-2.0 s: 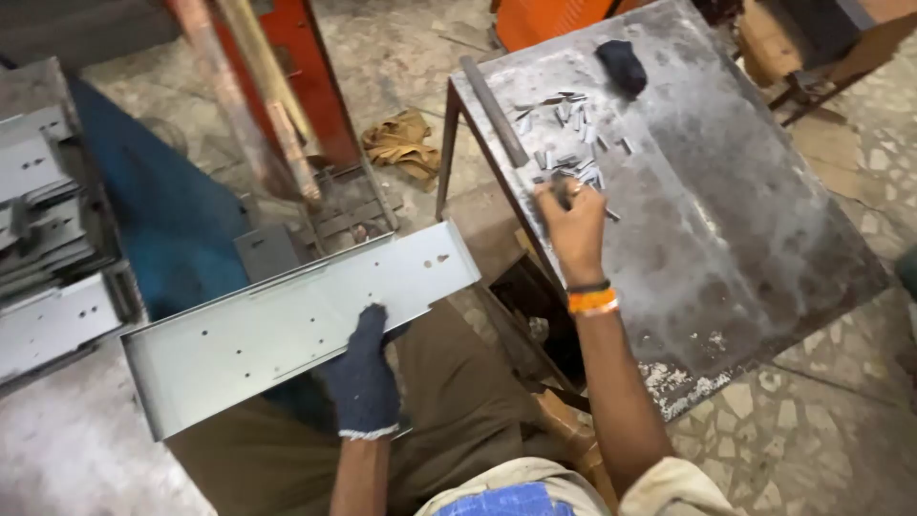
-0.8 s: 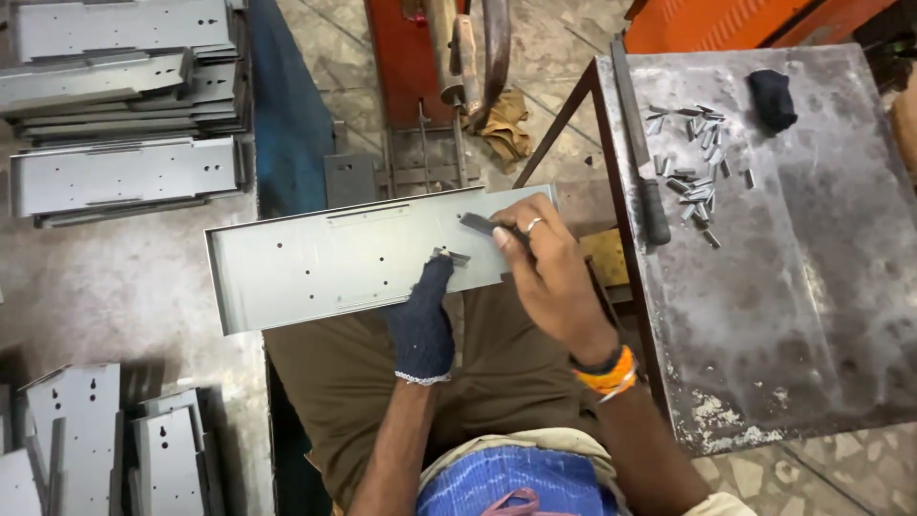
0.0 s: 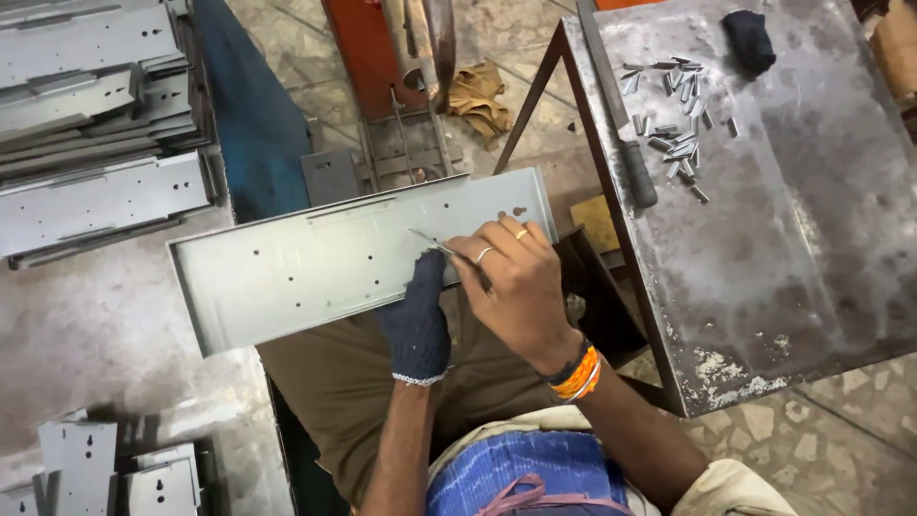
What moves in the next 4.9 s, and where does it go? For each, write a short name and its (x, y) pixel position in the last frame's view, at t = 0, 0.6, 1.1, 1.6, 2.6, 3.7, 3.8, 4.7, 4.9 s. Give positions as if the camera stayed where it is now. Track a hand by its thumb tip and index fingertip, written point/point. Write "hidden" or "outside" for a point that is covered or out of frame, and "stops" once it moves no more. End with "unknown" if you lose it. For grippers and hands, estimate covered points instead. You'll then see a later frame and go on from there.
grey perforated metal plate: (358, 261) (332, 253) (260, 202) (257, 206) (251, 177) (171, 417) (169, 454) (169, 427) (169, 427)
flat metal strip tool: (434, 242) (534, 199) (474, 149) (474, 147) (471, 145) (302, 363) (292, 371) (276, 244) (291, 249)
small metal clip: (441, 252) (519, 162) (458, 117) (463, 123) (460, 123) hidden hidden hidden hidden
left hand: (418, 294)/(432, 258) (405, 290)/(415, 251) (360, 216)/(363, 189) (362, 231)/(372, 193) (344, 183)/(343, 164) (221, 353)/(206, 358) (200, 382)/(200, 372) (174, 229)/(177, 235) (167, 224)/(180, 237)
right hand: (456, 257)/(454, 243) (527, 187)/(531, 177) (461, 135)/(476, 149) (462, 139)/(474, 145) (460, 144)/(470, 142) (332, 367)/(348, 358) (321, 380)/(339, 371) (298, 262)/(305, 275) (310, 266)/(320, 279)

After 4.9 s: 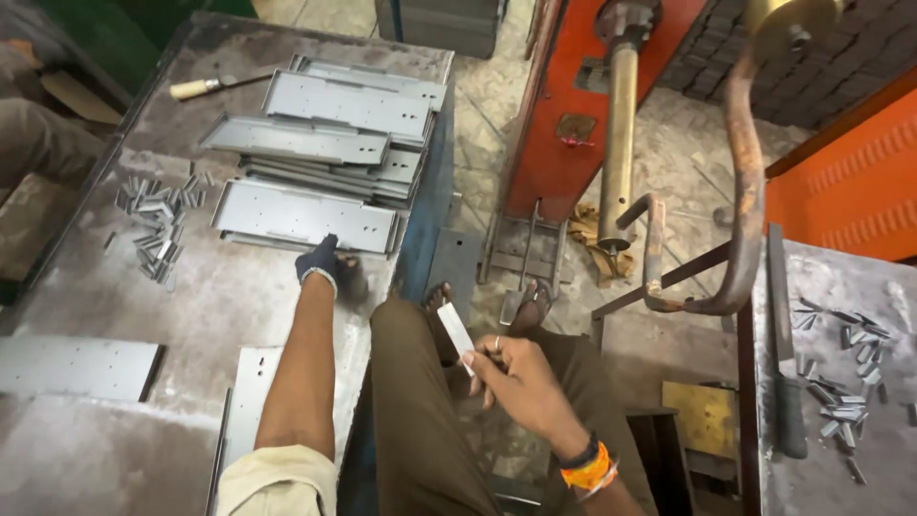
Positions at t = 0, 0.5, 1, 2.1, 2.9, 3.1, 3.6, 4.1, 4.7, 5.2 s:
grey perforated metal plate: (305, 215) (315, 224) (422, 338) (640, 414) (598, 422) (602, 425) (575, 408) (552, 412) (515, 394) (484, 361)
flat metal strip tool: (457, 333) (509, 335) (627, 379) (800, 467) (671, 459) (646, 444) (639, 431) (633, 444) (680, 429) (720, 417)
small metal clip: hidden hidden hidden hidden (616, 438) (619, 439) (602, 432) (623, 428) (733, 409) (718, 378)
left hand: (333, 234)/(335, 248) (337, 260)/(329, 251) (419, 349)/(410, 328) (599, 418)/(601, 401) (583, 446)/(607, 439) (591, 455)/(615, 445) (567, 439)/(596, 425) (581, 420)/(581, 405) (539, 439)/(571, 407) (518, 412)/(544, 386)
right hand: (468, 356)/(467, 370) (518, 360)/(513, 373) (630, 395)/(619, 398) (803, 453)/(802, 450) (685, 470)/(691, 467) (654, 465)/(666, 463) (649, 447)/(660, 448) (634, 458)/(643, 444) (737, 434)/(770, 440) (714, 410)/(727, 382)

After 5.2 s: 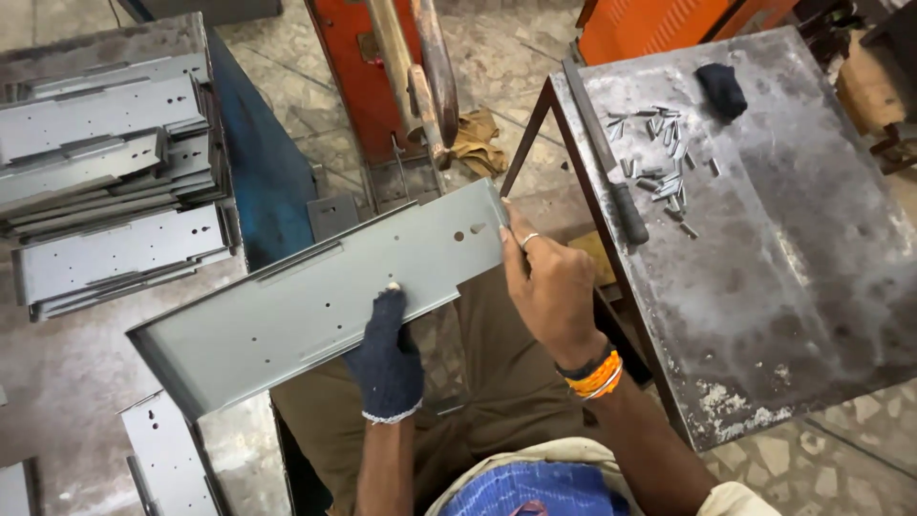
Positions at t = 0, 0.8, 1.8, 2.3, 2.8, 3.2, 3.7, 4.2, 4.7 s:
grey perforated metal plate: (322, 301) (274, 269) (276, 237) (280, 241) (196, 500) (146, 509) stops
grey perforated metal plate: (122, 255) (122, 255) (122, 255) (122, 255) (122, 255) (122, 255) (122, 255) (114, 279) (191, 314)
flat metal strip tool: (513, 236) (473, 202) (474, 189) (479, 198) (315, 352) (287, 328) (284, 274) (328, 261) (445, 260)
small metal clip: (497, 205) (455, 176) (462, 172) (462, 161) hidden hidden hidden hidden hidden
left hand: (394, 329)/(399, 294) (359, 291)/(352, 258) (352, 248)/(350, 230) (348, 271)/(347, 237) (216, 445)/(217, 433) (249, 417)/(255, 413) (162, 257)/(173, 268) (168, 295)/(173, 302) (191, 332)/(209, 303)
right hand: (505, 233)/(506, 204) (456, 198)/(468, 199) (468, 197)/(478, 203) (470, 206)/(478, 217) (335, 364)/(356, 358) (304, 339)/(323, 331) (300, 285)/(319, 289) (341, 271)/(353, 277) (463, 279)/(457, 275)

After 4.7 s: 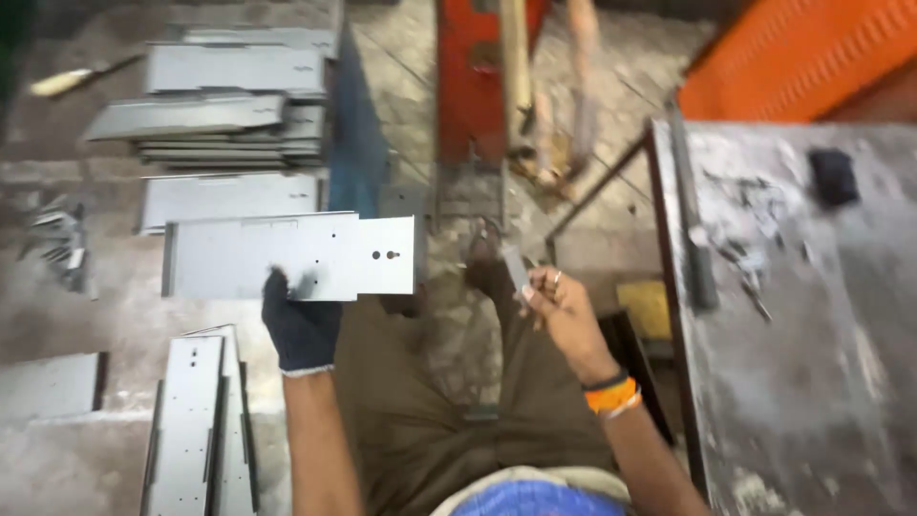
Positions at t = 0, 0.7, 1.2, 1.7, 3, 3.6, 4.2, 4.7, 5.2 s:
grey perforated metal plate: (291, 257) (634, 307) (641, 303) (546, 309) (523, 331) (494, 326) (471, 316) (423, 265) (418, 244)
flat metal strip tool: (516, 269) (802, 291) (787, 310) (610, 322) (560, 307) (614, 303) (640, 307) (595, 242) (590, 230)
small metal clip: hidden hidden hidden (587, 334) (565, 320) (602, 305) (635, 270) (584, 210) (581, 205)
left hand: (276, 271)/(295, 249) (561, 340)/(581, 316) (563, 337)/(588, 315) (538, 337)/(550, 325) (551, 333)/(544, 314) (513, 361)/(537, 325) (492, 351)/(505, 315) (477, 284)/(487, 264) (472, 279)/(487, 253)
right hand: (529, 293)/(524, 287) (779, 285)/(784, 291) (767, 302)/(773, 313) (611, 335)/(609, 315) (573, 319)/(576, 312) (612, 319)/(617, 311) (636, 293)/(644, 294) (585, 232)/(588, 215) (578, 218)/(587, 213)

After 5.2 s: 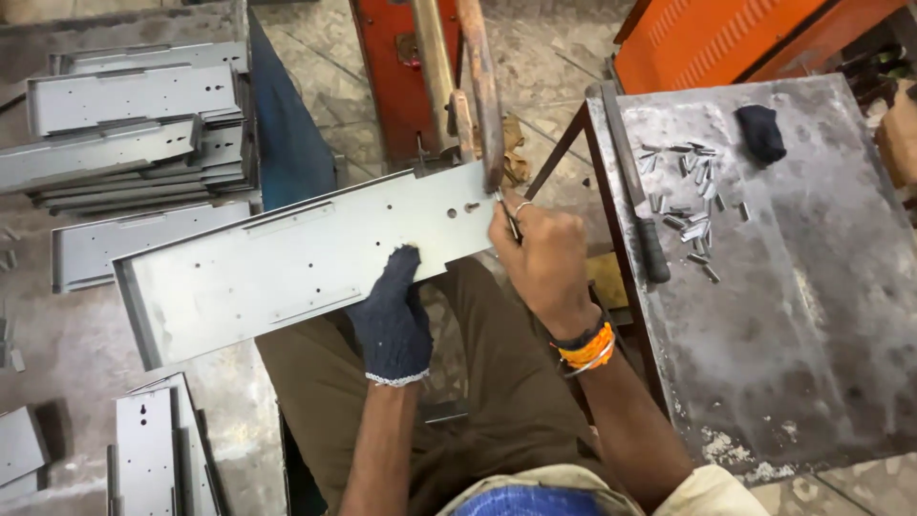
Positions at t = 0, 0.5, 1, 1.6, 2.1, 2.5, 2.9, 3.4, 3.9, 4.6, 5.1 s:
grey perforated metal plate: (305, 264) (302, 253) (304, 226) (281, 272) outside (180, 449) stops
grey perforated metal plate: (115, 244) (115, 244) (115, 244) (115, 244) (115, 244) (115, 244) (115, 244) (201, 250) (339, 277) (453, 297) (464, 295)
flat metal strip tool: (507, 218) (505, 211) (503, 202) (484, 247) (333, 370) (316, 318) (323, 281) (352, 268) (544, 261) (745, 256) (739, 296)
small metal clip: hidden hidden hidden hidden hidden hidden hidden hidden hidden (722, 258) (711, 286)
left hand: (404, 285)/(413, 255) (397, 279)/(407, 246) (391, 254)/(398, 219) (377, 291)/(384, 262) (152, 429)/(182, 409) (225, 322)/(221, 316) (207, 243)/(219, 251) (208, 281)/(211, 276) (366, 290)/(377, 279) (486, 335)/(501, 309) (501, 317)/(499, 295)
right hand: (493, 208)/(502, 201) (493, 204)/(501, 185) (494, 209)/(502, 222) (467, 240)/(495, 255) (352, 389)/(379, 387) (331, 333)/(351, 332) (338, 296)/(352, 301) (370, 284)/(380, 293) (557, 286)/(547, 268) (734, 259)/(754, 252) (718, 294)/(736, 297)

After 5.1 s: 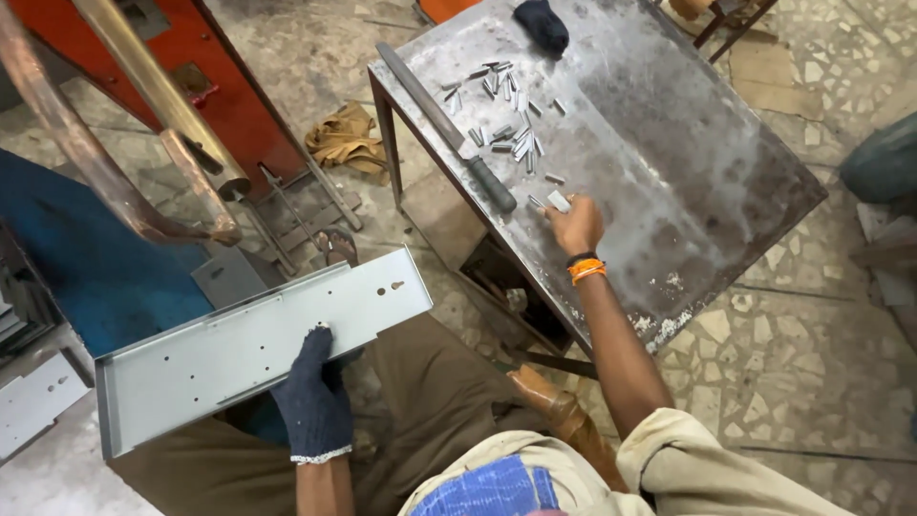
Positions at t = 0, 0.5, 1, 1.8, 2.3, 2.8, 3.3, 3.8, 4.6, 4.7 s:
grey perforated metal plate: (261, 353) (270, 356) (263, 364) (148, 461) (137, 458) (94, 494) (64, 502) outside outside outside
flat metal strip tool: (559, 202) (572, 232) (559, 222) (299, 341) (255, 387) (376, 316) (318, 324) (227, 288) (241, 278) (239, 267)
small metal clip: (536, 204) (545, 233) (542, 234) (312, 355) (258, 386) (326, 283) (291, 290) (198, 258) (227, 260) (224, 247)
left hand: (328, 346)/(317, 325) (339, 364)/(330, 337) (335, 368)/(331, 337) (308, 397)/(309, 371) (302, 398)/(300, 372) (285, 427)/(277, 382) (268, 426)/(254, 395) (188, 383)/(170, 362) (197, 385)/(185, 360) (195, 382)/(182, 352)
right hand: (541, 209)/(558, 204) (553, 233)/(557, 232) (549, 225)/(562, 218) (293, 360)/(286, 328) (278, 390)/(275, 381) (344, 300)/(366, 272) (303, 317)/(294, 288) (199, 282)/(208, 260) (221, 289)/(262, 290) (218, 274)/(256, 276)

